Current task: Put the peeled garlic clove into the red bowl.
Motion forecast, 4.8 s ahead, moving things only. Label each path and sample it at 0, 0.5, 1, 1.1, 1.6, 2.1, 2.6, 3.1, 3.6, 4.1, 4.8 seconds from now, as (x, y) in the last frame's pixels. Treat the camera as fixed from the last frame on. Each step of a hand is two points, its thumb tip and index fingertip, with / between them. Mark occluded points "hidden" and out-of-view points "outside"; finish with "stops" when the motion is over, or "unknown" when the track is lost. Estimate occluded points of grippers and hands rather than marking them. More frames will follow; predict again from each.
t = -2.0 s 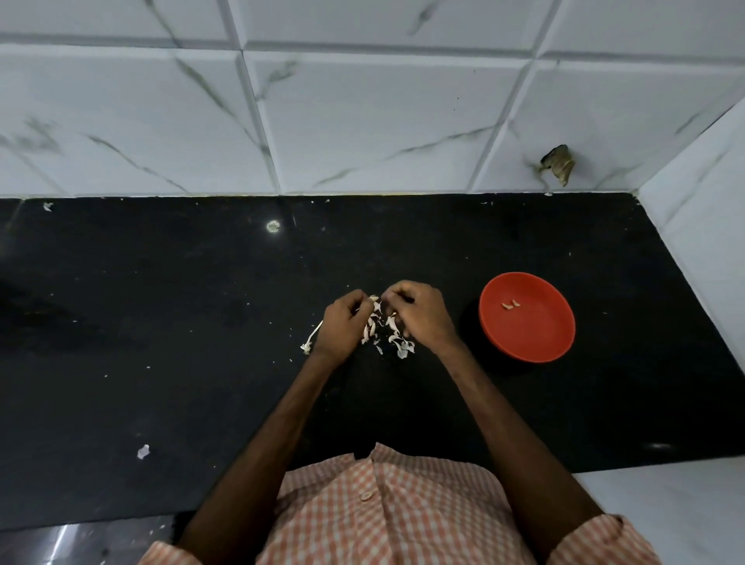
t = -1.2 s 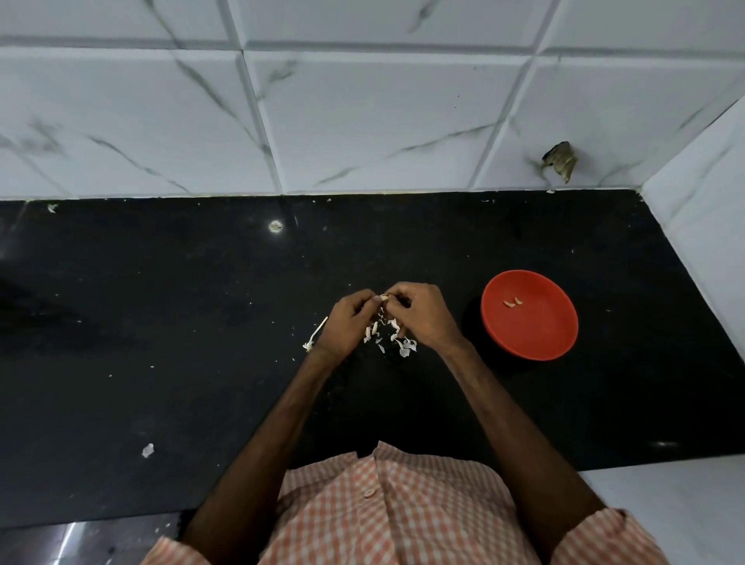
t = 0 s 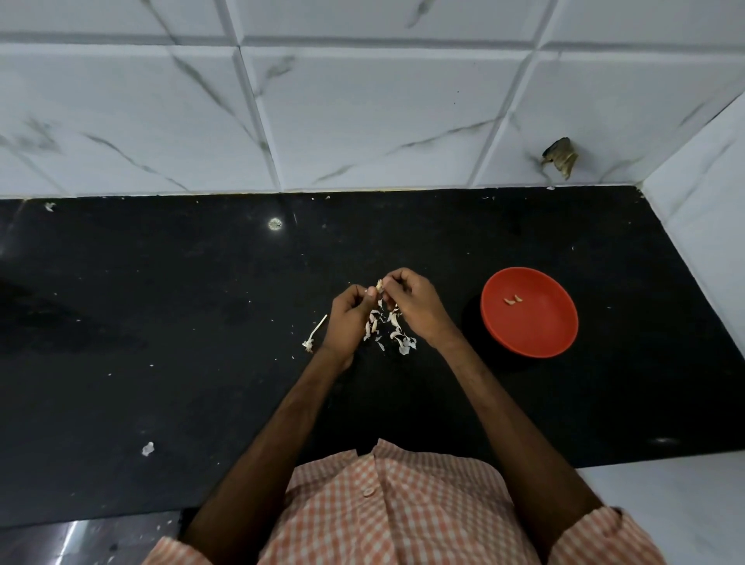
left hand: (375, 292)/(380, 306) (367, 287)/(376, 294) (370, 283)/(372, 301) (375, 283)/(371, 304) (370, 281)/(376, 295) (368, 283)/(380, 294) (368, 284)/(379, 294) (368, 294)/(364, 289) (368, 286)/(370, 295) (374, 288)/(374, 285) (375, 292)/(377, 286)
right hand: (384, 282)/(380, 287) (379, 289)/(379, 295) (387, 277)/(381, 280) (381, 278)/(379, 282) (383, 282)/(377, 278) (382, 285)/(379, 274) (379, 291)/(383, 270) (383, 295)/(384, 274) (384, 292)/(384, 282) (385, 290)/(384, 282) (378, 288)/(381, 289)

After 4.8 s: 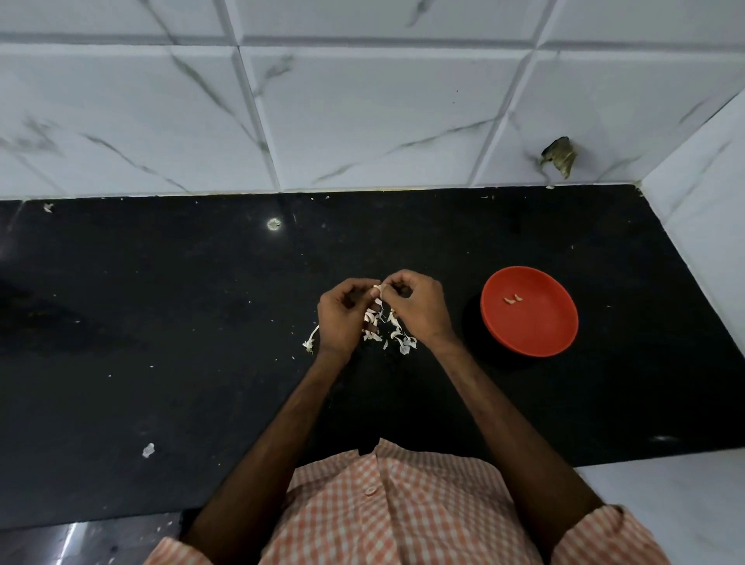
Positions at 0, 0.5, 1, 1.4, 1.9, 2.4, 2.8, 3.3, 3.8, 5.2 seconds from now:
small garlic clove: (378, 288) (380, 284) (364, 287) (389, 288) (510, 303) (504, 301) stops
left hand: (376, 292)/(377, 286) (376, 291)/(378, 285) (360, 289)/(365, 281) (385, 291)/(382, 291) (459, 303)/(449, 296) (383, 340)/(383, 322) (370, 339)/(374, 325) (351, 320)/(360, 316) (382, 325)/(380, 329) (372, 324)/(368, 340)
right hand: (378, 288)/(381, 289) (381, 283)/(383, 285) (389, 305)/(382, 298) (390, 293)/(386, 285) (518, 315)/(512, 298) (410, 329)/(407, 317) (402, 337)/(399, 336) (387, 323)/(392, 312) (389, 321)/(385, 318) (385, 326)/(376, 324)

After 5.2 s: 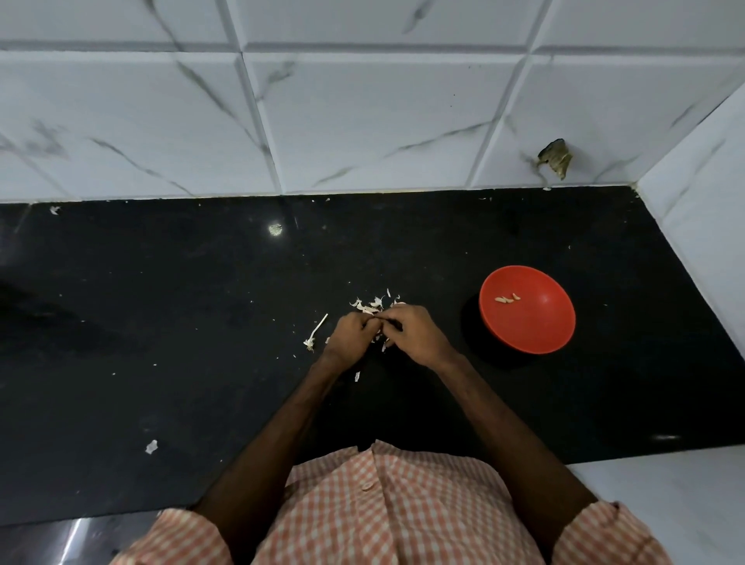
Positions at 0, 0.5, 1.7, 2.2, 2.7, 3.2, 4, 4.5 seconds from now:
curved garlic clove: hidden (382, 311) (385, 296) (394, 290) (402, 286) (387, 291) (389, 285) (389, 283)
left hand: (372, 322)/(368, 337) (373, 312)/(376, 330) (377, 297)/(373, 312) (376, 300)/(371, 315) (380, 307)/(374, 324) (379, 292)/(384, 308) (380, 285)/(384, 305) (383, 290)/(390, 301)
right hand: (385, 324)/(376, 322) (386, 315)/(379, 308) (388, 298)/(381, 284) (385, 294)/(379, 294) (409, 283)/(402, 281) (394, 291)/(391, 293) stops

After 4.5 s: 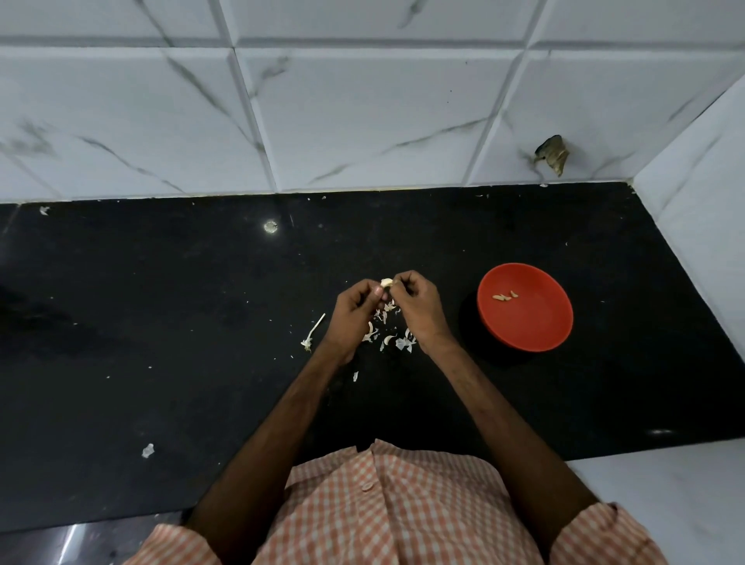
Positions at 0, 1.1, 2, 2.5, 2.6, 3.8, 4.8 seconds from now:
left hand: (381, 290)/(388, 300) (385, 288)/(390, 298) (381, 283)/(381, 294) (380, 283)/(389, 294) (379, 283)/(389, 296) (388, 287)/(390, 296) (368, 301)/(365, 299)
right hand: (390, 285)/(387, 289) (397, 279)/(393, 278) (391, 277)/(389, 272) (390, 275)/(390, 276) (389, 277)/(389, 278) (397, 280)/(391, 273) (403, 280)/(400, 278)

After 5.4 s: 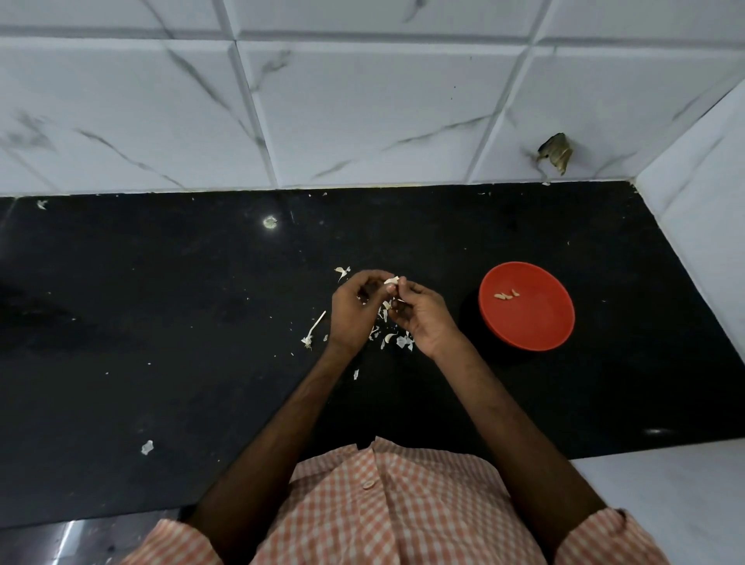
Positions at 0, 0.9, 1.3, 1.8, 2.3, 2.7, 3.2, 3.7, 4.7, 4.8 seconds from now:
curved garlic clove: (392, 281) (386, 285) (387, 288) (380, 276) (376, 272) (378, 276) (372, 277) (368, 277) (517, 299) (521, 300)
left hand: (392, 287)/(390, 279) (387, 292)/(386, 293) (386, 296)/(387, 294) (377, 280)/(380, 280) (372, 279)/(377, 279) (377, 280)/(376, 279) (370, 281)/(376, 278) (366, 281)/(373, 275) (480, 283)/(481, 274) (481, 289)/(476, 281)
right hand: (397, 280)/(387, 284) (391, 286)/(387, 281) (386, 291)/(387, 287) (391, 280)/(387, 278) (377, 279)/(381, 272) (385, 279)/(383, 279) (388, 277)/(384, 271) (403, 274)/(392, 270) (517, 307)/(514, 289) (519, 306)/(516, 295)

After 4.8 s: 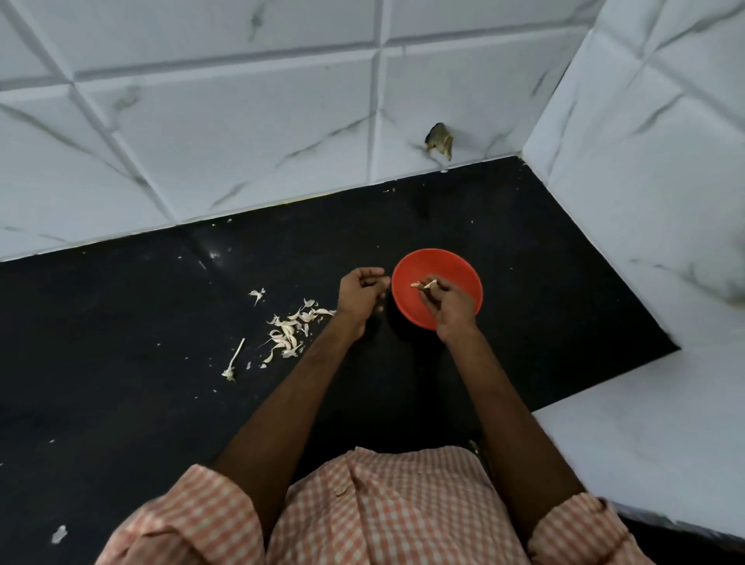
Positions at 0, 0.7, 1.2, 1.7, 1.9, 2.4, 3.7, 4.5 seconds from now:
curved garlic clove: (430, 284) (414, 286) (412, 297) stops
pale garlic clove: hidden hidden hidden (319, 318) (304, 314) hidden (300, 294) (299, 292)
left hand: (387, 283)/(383, 276) (347, 299)/(345, 293) (274, 332)/(270, 325) (264, 328)/(269, 323) (293, 322)/(297, 324) (301, 319)/(306, 324) (290, 296)/(296, 320) (294, 296)/(292, 294)
right hand: (429, 291)/(426, 280) (417, 298)/(417, 288) (340, 304)/(329, 299) (327, 319)/(321, 315) (313, 316)/(309, 308) (316, 319)/(305, 316) (306, 295)/(301, 293) (307, 289)/(301, 290)

